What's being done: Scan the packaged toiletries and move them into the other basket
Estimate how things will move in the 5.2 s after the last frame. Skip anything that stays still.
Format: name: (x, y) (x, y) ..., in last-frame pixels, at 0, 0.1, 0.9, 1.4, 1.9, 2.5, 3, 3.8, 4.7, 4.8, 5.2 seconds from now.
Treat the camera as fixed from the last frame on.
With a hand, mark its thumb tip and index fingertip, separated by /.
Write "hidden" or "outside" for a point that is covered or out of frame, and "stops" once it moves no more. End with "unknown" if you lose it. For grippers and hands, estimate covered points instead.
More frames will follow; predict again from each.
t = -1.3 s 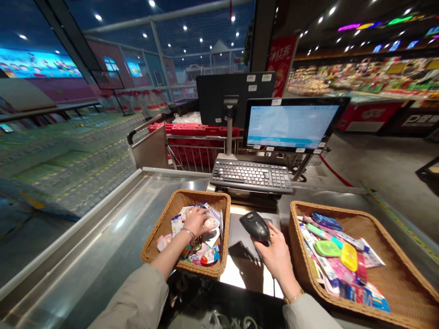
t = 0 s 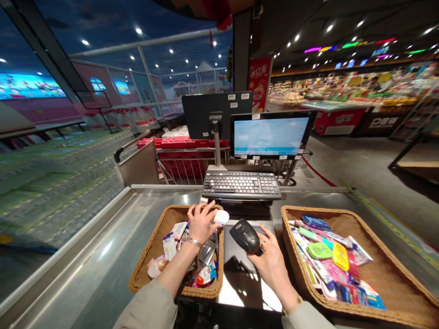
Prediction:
black handheld barcode scanner: (245, 236) (245, 236) (261, 238) (287, 241) (317, 249) (367, 270) (393, 283) (332, 248) (272, 233) (267, 233) (253, 234)
white and orange egg-shaped pack: (221, 218) (221, 217) (233, 217) (253, 217) (272, 221) (298, 233) (322, 249) (373, 284) stops
left hand: (219, 223)/(218, 214) (219, 223)/(218, 214) (232, 224)/(232, 212) (254, 224)/(254, 212) (276, 227)/(278, 215) (303, 241)/(308, 228) (319, 243)/(336, 241) (276, 225)/(286, 217) (227, 226)/(232, 216) (222, 227)/(227, 218) (205, 232)/(209, 221)
right hand: (251, 252)/(246, 247) (251, 252)/(246, 247) (266, 255)/(262, 244) (289, 258)/(285, 246) (315, 264)/(313, 253) (360, 281)/(362, 274) (384, 293)/(386, 287) (328, 261)/(329, 254) (271, 245)/(271, 238) (266, 245)/(267, 238) (252, 247)/(253, 239)

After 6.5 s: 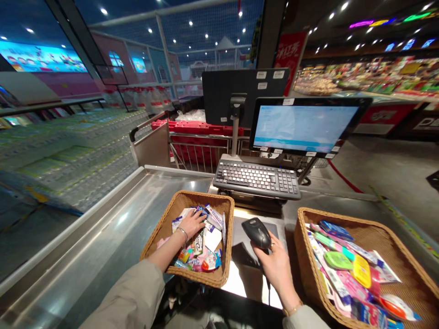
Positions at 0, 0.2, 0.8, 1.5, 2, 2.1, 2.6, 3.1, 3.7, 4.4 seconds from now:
black handheld barcode scanner: (257, 232) (258, 233) (256, 233) (255, 233) (256, 232) (256, 232) (259, 232) (266, 232) (274, 236) (278, 241)
green and white slim box: hidden hidden hidden (204, 233) (205, 233) (205, 231) (214, 218) (227, 211) (250, 214) (264, 218)
left hand: (201, 226)/(206, 229) (201, 228)/(203, 231) (195, 226)/(197, 228) (194, 240)/(196, 230) (198, 236)/(198, 229) (198, 234)/(199, 227) (204, 223)/(206, 216) (218, 217)/(218, 208) (240, 221)/(239, 210) (253, 223)/(254, 212)
right hand: (254, 244)/(256, 238) (255, 245)/(257, 239) (253, 246)/(256, 240) (253, 246)/(254, 239) (254, 245)/(256, 239) (254, 245)/(255, 238) (257, 244)/(258, 237) (264, 245)/(265, 237) (278, 254)/(277, 244) (287, 257)/(284, 247)

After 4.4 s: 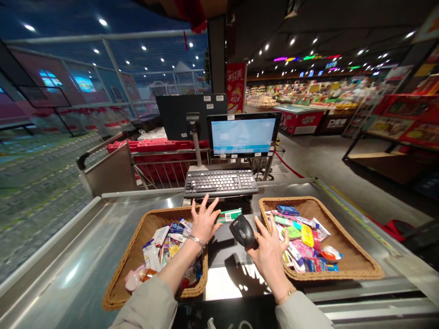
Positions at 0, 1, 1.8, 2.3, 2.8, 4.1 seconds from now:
black handheld barcode scanner: (242, 231) (245, 233) (258, 232) (281, 232) (305, 235) (328, 236)
green and white slim box: (230, 216) (234, 216) (243, 214) (260, 214) (276, 215) (298, 217)
left hand: (221, 223)/(221, 213) (226, 222)/(227, 213) (234, 219)/(234, 210) (249, 219)/(250, 210) (264, 219)/(266, 210) (282, 213)/(284, 201)
right hand: (250, 243)/(247, 235) (256, 243)/(252, 238) (266, 242)/(263, 229) (284, 242)/(287, 238) (306, 245)/(309, 246) (329, 247)/(332, 248)

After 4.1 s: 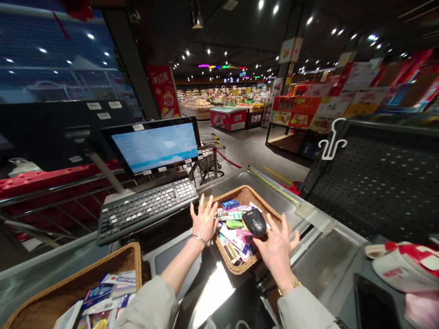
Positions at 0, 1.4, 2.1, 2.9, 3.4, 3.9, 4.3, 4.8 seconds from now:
black handheld barcode scanner: (254, 223) (165, 267) (159, 272) (156, 271) (157, 271) (159, 269) (162, 267) (166, 265)
left hand: (220, 217)/(219, 204) (110, 299)/(104, 279) outside outside outside outside outside outside/(109, 328)
right hand: (256, 233)/(259, 232) (173, 277)/(176, 276) (165, 283)/(170, 281) (160, 282)/(167, 280) (162, 281)/(168, 280) (163, 279)/(170, 279) (167, 277)/(173, 276) (170, 275)/(176, 274)

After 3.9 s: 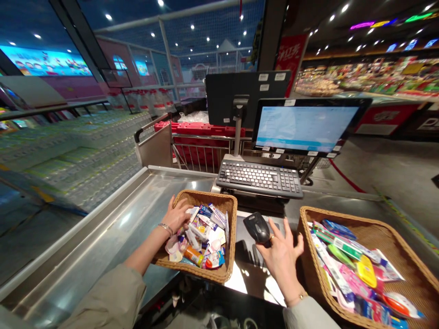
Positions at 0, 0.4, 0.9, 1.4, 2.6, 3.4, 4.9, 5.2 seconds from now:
black handheld barcode scanner: (257, 228) (260, 228) (262, 229) (265, 231) (263, 231) (278, 235) (287, 239) (291, 240)
white toothpaste pack with purple end: hidden (212, 234) (212, 234) (216, 237) (216, 213) (260, 210) (271, 211) (273, 212)
left hand: (190, 223)/(189, 223) (203, 224)/(199, 225) (208, 244)/(210, 232) (210, 245)/(209, 236) (208, 216)/(207, 213) (249, 214)/(247, 210) (261, 213)/(259, 210) (263, 214)/(262, 211)
right hand: (260, 238)/(263, 242) (263, 239)/(266, 242) (265, 240)/(269, 243) (269, 243)/(272, 244) (268, 242)/(271, 241) (288, 251)/(285, 246) (298, 256)/(293, 249) (301, 256)/(297, 251)

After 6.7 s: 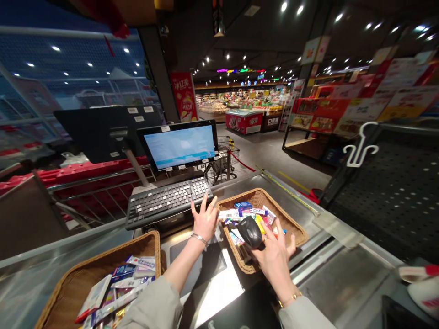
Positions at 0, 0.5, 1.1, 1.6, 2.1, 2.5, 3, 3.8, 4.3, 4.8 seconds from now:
black handheld barcode scanner: (250, 232) (263, 229) (258, 228) (230, 231) (203, 243) (189, 254) (179, 263) (171, 267) stops
white toothpaste pack with purple end: (230, 214) (243, 216) (239, 218) stops
white toothpaste pack with purple end: (121, 302) (121, 302) (121, 302) (121, 302) (121, 302) (121, 302) (121, 302) (121, 302) (127, 300) (117, 291)
left hand: (220, 216)/(219, 215) (231, 211)/(235, 211) (228, 212)/(232, 201) (204, 225)/(202, 210) (171, 249)/(169, 230) (145, 268)/(144, 250) (125, 293)/(127, 272) (123, 309)/(130, 299) (123, 306)/(125, 302) (115, 299)/(116, 295)
right hand: (253, 241)/(255, 239) (265, 239)/(266, 233) (262, 237)/(262, 234) (234, 240)/(234, 237) (210, 254)/(210, 252) (196, 263)/(197, 263) (185, 272)/(187, 272) (178, 275)/(180, 276) (180, 272)/(182, 274) (181, 273)/(181, 273)

